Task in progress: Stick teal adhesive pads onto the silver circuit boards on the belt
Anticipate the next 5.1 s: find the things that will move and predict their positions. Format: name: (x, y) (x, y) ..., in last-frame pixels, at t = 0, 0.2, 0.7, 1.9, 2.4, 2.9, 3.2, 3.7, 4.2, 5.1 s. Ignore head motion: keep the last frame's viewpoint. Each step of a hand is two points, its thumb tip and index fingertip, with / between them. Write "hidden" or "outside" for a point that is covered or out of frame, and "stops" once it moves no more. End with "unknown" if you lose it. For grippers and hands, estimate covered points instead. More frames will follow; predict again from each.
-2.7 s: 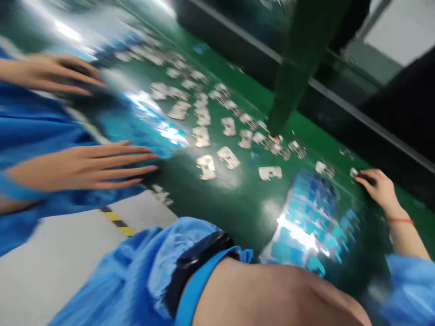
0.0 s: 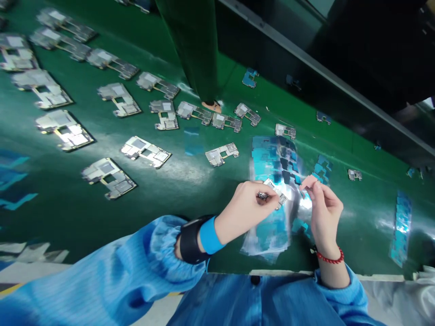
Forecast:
silver circuit board: (273, 193) (272, 196) (278, 177) (278, 177) (287, 190) stops
teal adhesive pad: (308, 183) (319, 181) (300, 184) (312, 194) (289, 191) stops
clear sheet of teal pads: (290, 174) (290, 176) (289, 161) stops
left hand: (279, 198)/(283, 206) (279, 201)/(279, 211) (280, 178)/(284, 185) (274, 181)/(280, 163) (271, 197)/(289, 177) (274, 198)/(291, 178) (276, 199)/(292, 178) (276, 198)/(291, 177) (282, 193)/(287, 178) (277, 196)/(291, 178)
right hand: (315, 186)/(306, 190) (329, 180)/(319, 180) (301, 197)/(300, 188) (324, 194)/(326, 194) (305, 190)/(306, 190) (304, 191)/(306, 190) (303, 191)/(304, 190) stops

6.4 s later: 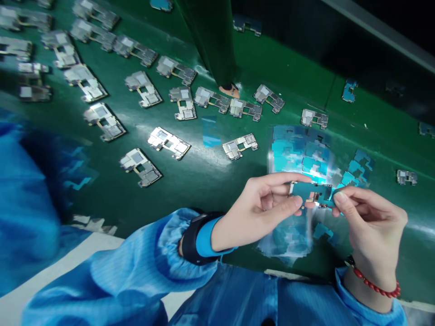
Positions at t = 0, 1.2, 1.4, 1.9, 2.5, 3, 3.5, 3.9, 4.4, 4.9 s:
silver circuit board: (312, 195) (311, 195) (310, 194) (309, 194) (309, 195) (311, 195) (376, 133) (355, 86) (409, 95) (409, 95)
silver circuit board: (314, 119) (314, 119) (314, 119) (314, 119) (314, 119) (314, 119) (314, 119) (314, 119) (313, 119) (311, 164)
teal adhesive pad: (312, 193) (310, 193) (313, 192) (322, 193) (332, 199) (338, 198) (369, 133) (387, 116) (409, 95) (409, 95)
left hand: (308, 199)/(316, 183) (304, 201)/(316, 182) (307, 199)/(314, 183) (305, 197)/(312, 181) (306, 197)/(311, 184) (307, 196)/(310, 182) (303, 179)/(301, 166) (271, 155)/(279, 157) (266, 146)/(272, 151) (301, 167)/(300, 152)
right hand: (332, 197)/(334, 197) (330, 197)/(331, 195) (329, 198)/(332, 196) (326, 196)/(330, 195) (325, 196)/(330, 199) (328, 190)/(328, 183) (361, 144)/(358, 144) (330, 97)/(333, 90) (309, 124)/(309, 112) (308, 169)/(301, 156)

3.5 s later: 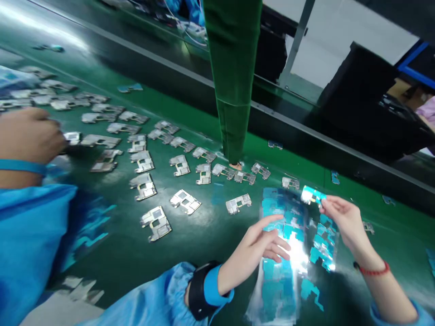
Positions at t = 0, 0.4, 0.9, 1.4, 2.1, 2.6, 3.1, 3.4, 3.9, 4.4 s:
silver circuit board: (314, 197) (305, 172) (348, 193) stops
silver circuit board: (290, 183) (290, 183) (290, 183) (284, 214) (271, 211) (270, 208) (275, 225) (276, 227) (278, 228) (282, 230)
teal adhesive pad: (314, 196) (329, 194) (348, 193) stops
teal adhesive pad: hidden hidden hidden hidden hidden hidden (288, 231) (298, 229) (307, 228) (293, 233)
clear sheet of teal pads: (294, 222) (294, 222) (294, 222) (294, 222) (294, 222) (299, 220) (300, 207) (290, 216) (294, 222) (283, 216)
left hand: (284, 227)/(284, 218) (263, 210)/(268, 211) (259, 204)/(263, 207) (281, 217)/(281, 207) (268, 212)/(272, 209) (278, 222)/(274, 207) (283, 232)/(287, 234) (282, 232)/(285, 234) (283, 233)/(285, 238) (288, 242)/(290, 243)
right hand: (319, 201)/(321, 201) (298, 170)/(301, 165) (288, 186)/(287, 178) (286, 219)/(281, 210) (289, 242)/(292, 226) (301, 240)/(300, 231) (288, 243)/(285, 235) (306, 237)/(301, 236) (312, 236)/(302, 234) (293, 247)/(287, 234)

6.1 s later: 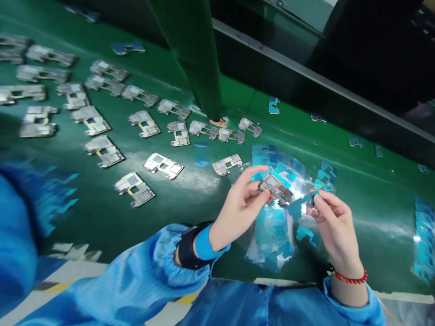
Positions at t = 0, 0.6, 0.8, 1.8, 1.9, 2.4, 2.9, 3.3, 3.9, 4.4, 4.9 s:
silver circuit board: (276, 188) (275, 189) (280, 192) (287, 197) (286, 198) stops
teal adhesive pad: (301, 205) (316, 194) (311, 194) (291, 197) (291, 198) (287, 199) stops
left hand: (273, 191)/(271, 173) (269, 183)/(271, 182) (271, 186)/(272, 181) (273, 196)/(283, 185) (274, 201)/(284, 186) (273, 205)/(284, 187) (272, 207)/(284, 187) (270, 209)/(284, 187) (271, 211)/(283, 188) (279, 205)/(283, 188) (278, 200)/(281, 186)
right hand: (315, 200)/(315, 194) (327, 197)/(330, 192) (321, 199)/(323, 192) (304, 201)/(306, 194) (303, 201)/(306, 194) (301, 201)/(304, 195) (302, 202)/(303, 195) stops

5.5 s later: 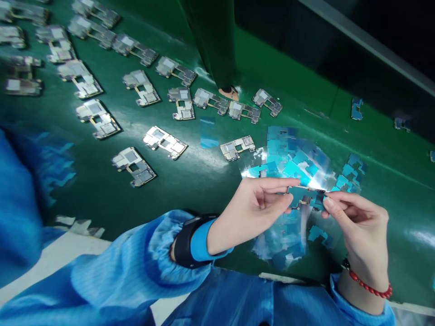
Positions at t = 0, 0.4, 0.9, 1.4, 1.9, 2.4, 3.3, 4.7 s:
silver circuit board: (307, 198) (306, 198) (307, 198) (309, 198) (307, 198) (309, 198) (329, 151) (360, 98)
teal adhesive pad: (307, 197) (306, 197) (307, 197) (309, 197) (308, 197) (309, 198) (329, 149) (360, 98)
left hand: (298, 199)/(303, 181) (296, 199)/(301, 181) (297, 200)/(298, 181) (295, 198)/(297, 180) (294, 198)/(299, 179) (295, 199)/(300, 181) (288, 172)/(294, 164) (303, 189)/(296, 182)
right hand: (323, 201)/(325, 196) (321, 201)/(324, 193) (319, 202)/(322, 193) (320, 200)/(324, 192) (321, 198)/(322, 187) (312, 201)/(312, 197) (344, 149)/(333, 154) (323, 145)/(325, 133)

